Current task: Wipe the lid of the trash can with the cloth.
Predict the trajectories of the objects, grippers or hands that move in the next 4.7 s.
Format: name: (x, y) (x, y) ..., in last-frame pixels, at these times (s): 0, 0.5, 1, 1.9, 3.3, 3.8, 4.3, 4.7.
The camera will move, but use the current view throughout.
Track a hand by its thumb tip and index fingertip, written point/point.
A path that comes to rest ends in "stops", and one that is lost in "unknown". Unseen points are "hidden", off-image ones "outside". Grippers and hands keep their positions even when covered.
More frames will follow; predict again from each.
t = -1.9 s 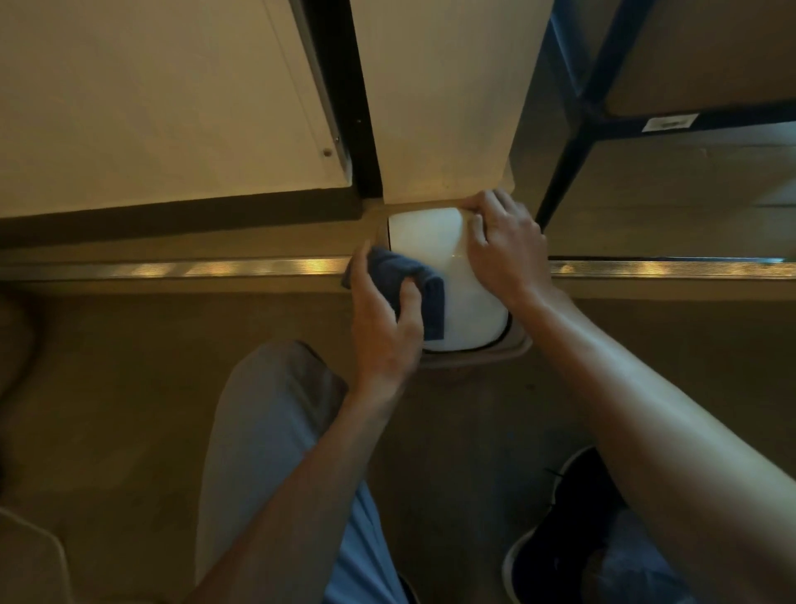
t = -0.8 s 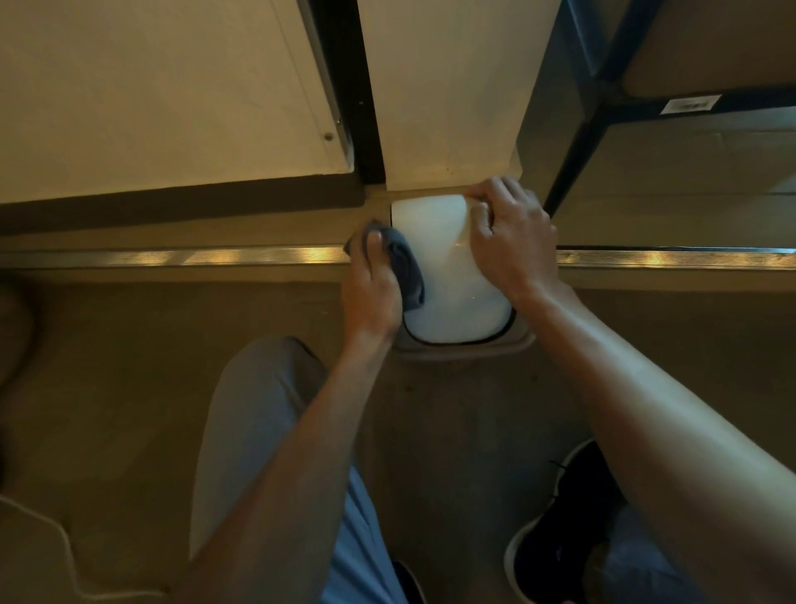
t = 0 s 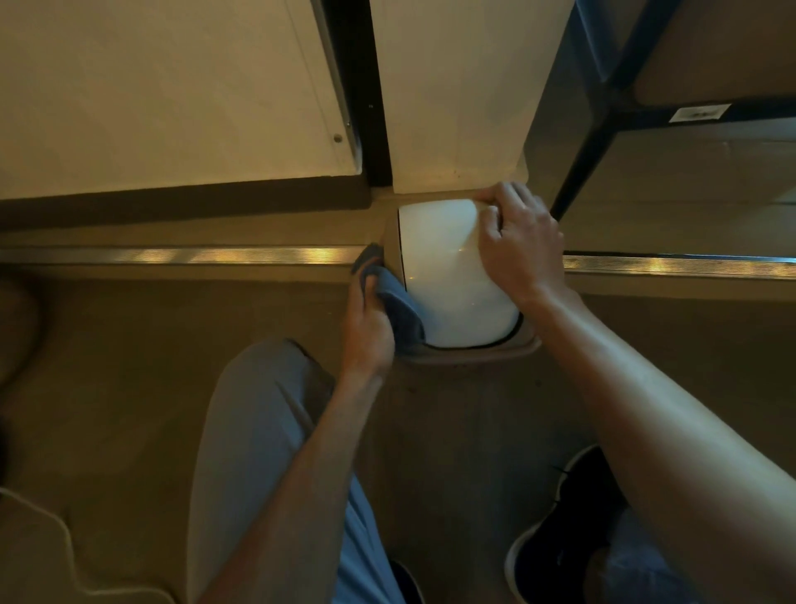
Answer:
blue cleaning cloth: (394, 301) (390, 330) (378, 300) (386, 331) (473, 377) (485, 376) (471, 374) (492, 366)
left hand: (370, 285)/(382, 264) (380, 314)/(382, 285) (377, 280)/(387, 264) (370, 311)/(361, 297) (461, 352)/(439, 361) (470, 352)/(453, 367) (462, 345)/(461, 343) (483, 331)/(491, 324)
right hand: (491, 204)/(480, 205) (490, 203)/(479, 203) (489, 201)/(478, 203) (492, 200)/(482, 200) (492, 202)/(484, 200) (492, 203)/(484, 200) (505, 188)/(496, 171) (496, 354)/(480, 318)

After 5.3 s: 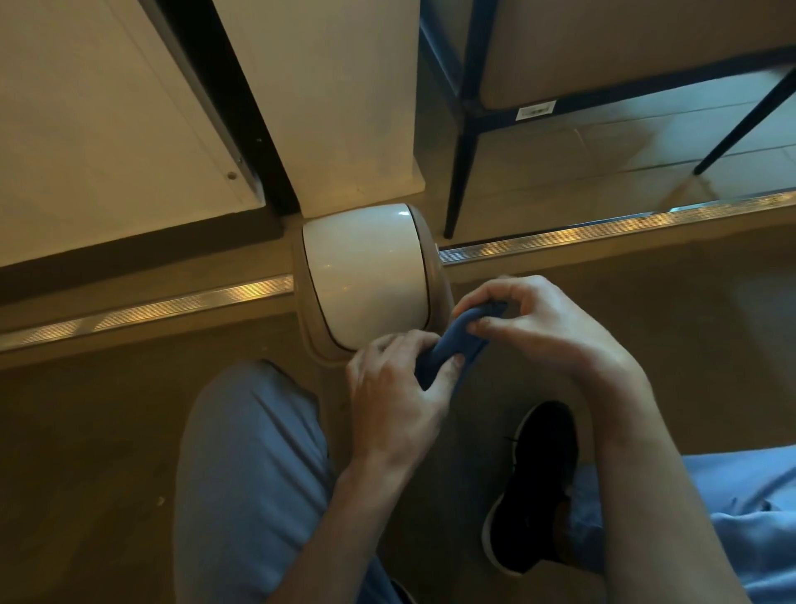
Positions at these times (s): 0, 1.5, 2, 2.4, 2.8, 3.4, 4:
blue cleaning cloth: (455, 342) (435, 236) (435, 233) (446, 296) (448, 293) (440, 251) (430, 231)
left hand: (459, 358)/(446, 346) (329, 221)/(322, 221) stops
right hand: (469, 324)/(456, 312) (442, 236)/(427, 230) (437, 230)/(425, 226) (444, 306)/(454, 281) (449, 273)/(443, 250) (440, 231)/(432, 219) (407, 202)/(394, 208)

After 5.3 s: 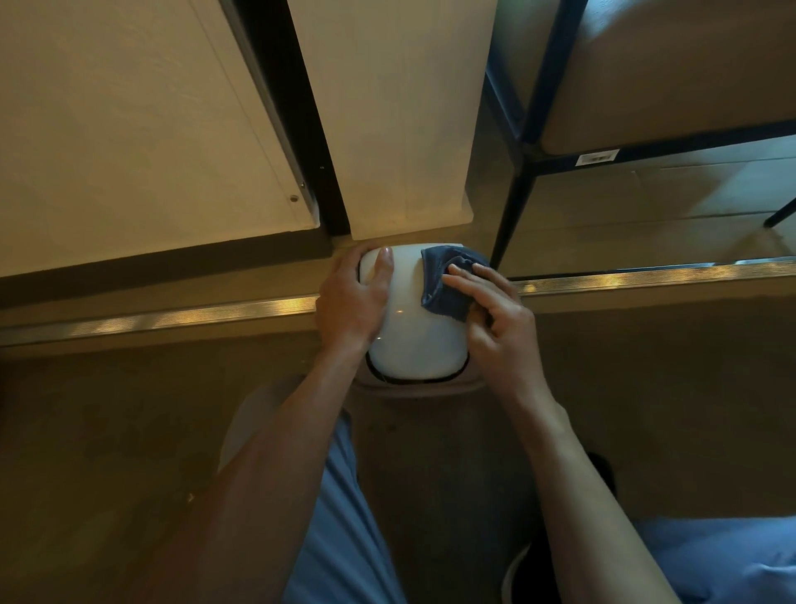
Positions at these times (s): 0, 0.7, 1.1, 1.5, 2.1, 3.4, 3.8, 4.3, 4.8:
blue cleaning cloth: (450, 279) (463, 264) (483, 293) (483, 333) (468, 265) (424, 266) (429, 297) (386, 284) (396, 262)
left hand: (383, 250)/(377, 249) (383, 250)/(375, 249) (382, 250)/(375, 249) (385, 252)/(379, 249) (381, 250)/(375, 248) (405, 269)/(396, 255) (443, 249)/(401, 235) (388, 249)/(399, 236) (446, 232)/(432, 254)
right hand: (469, 304)/(449, 274) (454, 221)/(440, 239) (495, 264)/(466, 277) (500, 305)/(471, 312) (473, 232)/(452, 246) (437, 260)/(445, 233) (470, 265)/(467, 246) (462, 259)/(455, 242) (454, 263)/(445, 243)

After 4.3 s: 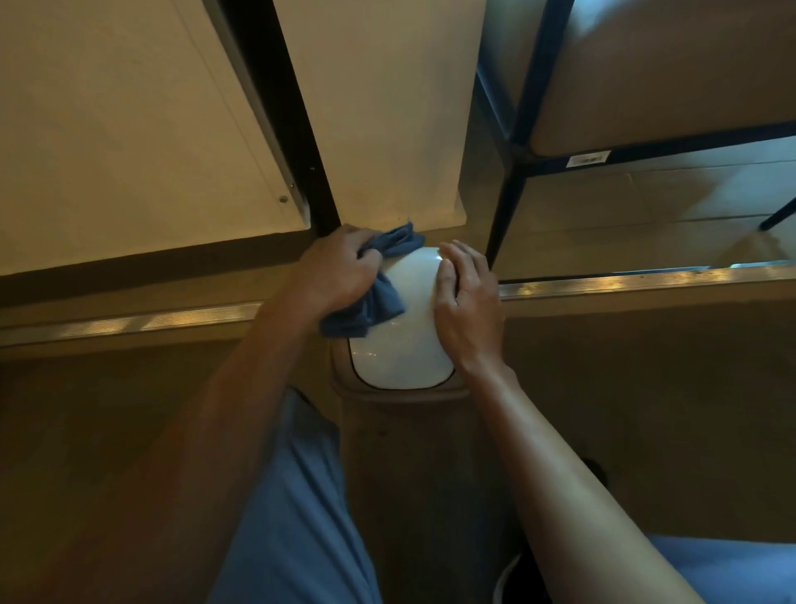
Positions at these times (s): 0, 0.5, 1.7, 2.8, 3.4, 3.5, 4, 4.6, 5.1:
blue cleaning cloth: (373, 286) (385, 264) (372, 247) (361, 288) (389, 293) (378, 305) (402, 297) (376, 301) (371, 300)
left hand: (375, 250)/(387, 237) (435, 234)/(421, 256) (388, 240)/(380, 261) (365, 267)/(355, 242) (403, 271)/(395, 246) (389, 301)/(379, 263) (414, 281)/(405, 252) (374, 270)/(373, 246) (366, 276)/(367, 250)

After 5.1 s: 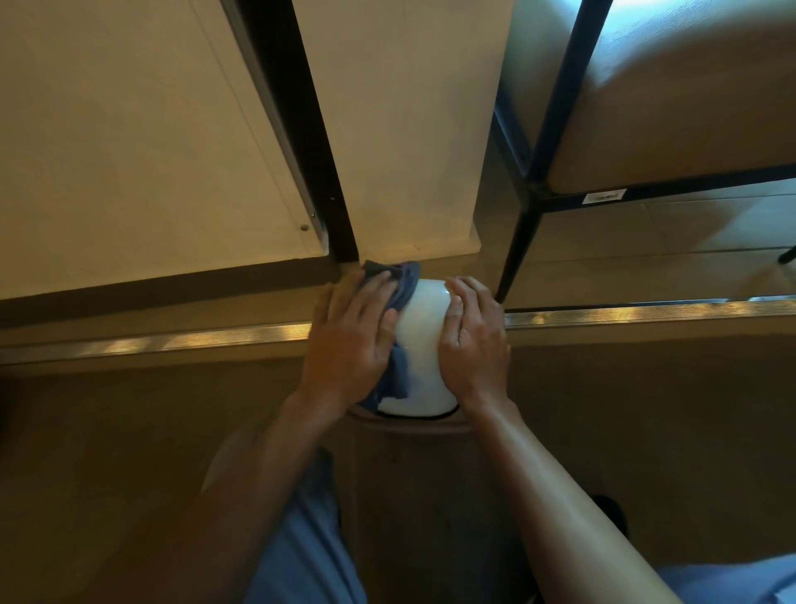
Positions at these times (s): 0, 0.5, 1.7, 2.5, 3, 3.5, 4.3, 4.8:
blue cleaning cloth: (389, 331) (399, 336) (395, 354) (406, 317) (420, 325) (424, 325) (400, 348) (444, 322)
left hand: (386, 308)/(387, 282) (403, 324)/(400, 290) (405, 360)/(397, 310) (401, 264)/(399, 282) (427, 274)/(424, 271) (428, 272)/(422, 268) (358, 262)/(371, 260) (380, 272)/(389, 283)
right hand: (458, 300)/(450, 280) (458, 300)/(451, 280) (460, 301)/(450, 279) (457, 303)/(449, 280) (460, 302)/(451, 282) (459, 304)/(450, 282) (382, 272)/(380, 282) (442, 276)/(435, 274)

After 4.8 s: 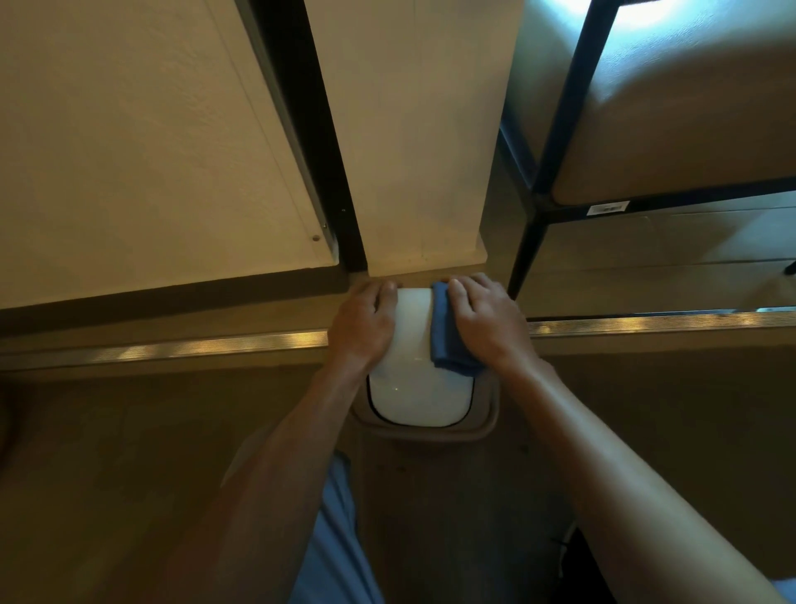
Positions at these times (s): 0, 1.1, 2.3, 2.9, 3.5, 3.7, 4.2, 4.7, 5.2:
blue cleaning cloth: (453, 329) (450, 325) (460, 328) (463, 342) (465, 329) (469, 329) (454, 327) (451, 326) (461, 337)
right hand: (451, 283)/(444, 282) (463, 282)/(455, 283) (478, 282)/(463, 288) (479, 309)/(487, 284) (476, 300)/(468, 276) (486, 288)/(478, 280) (460, 291)/(456, 276) (468, 272)/(464, 286) (478, 304)/(484, 284)

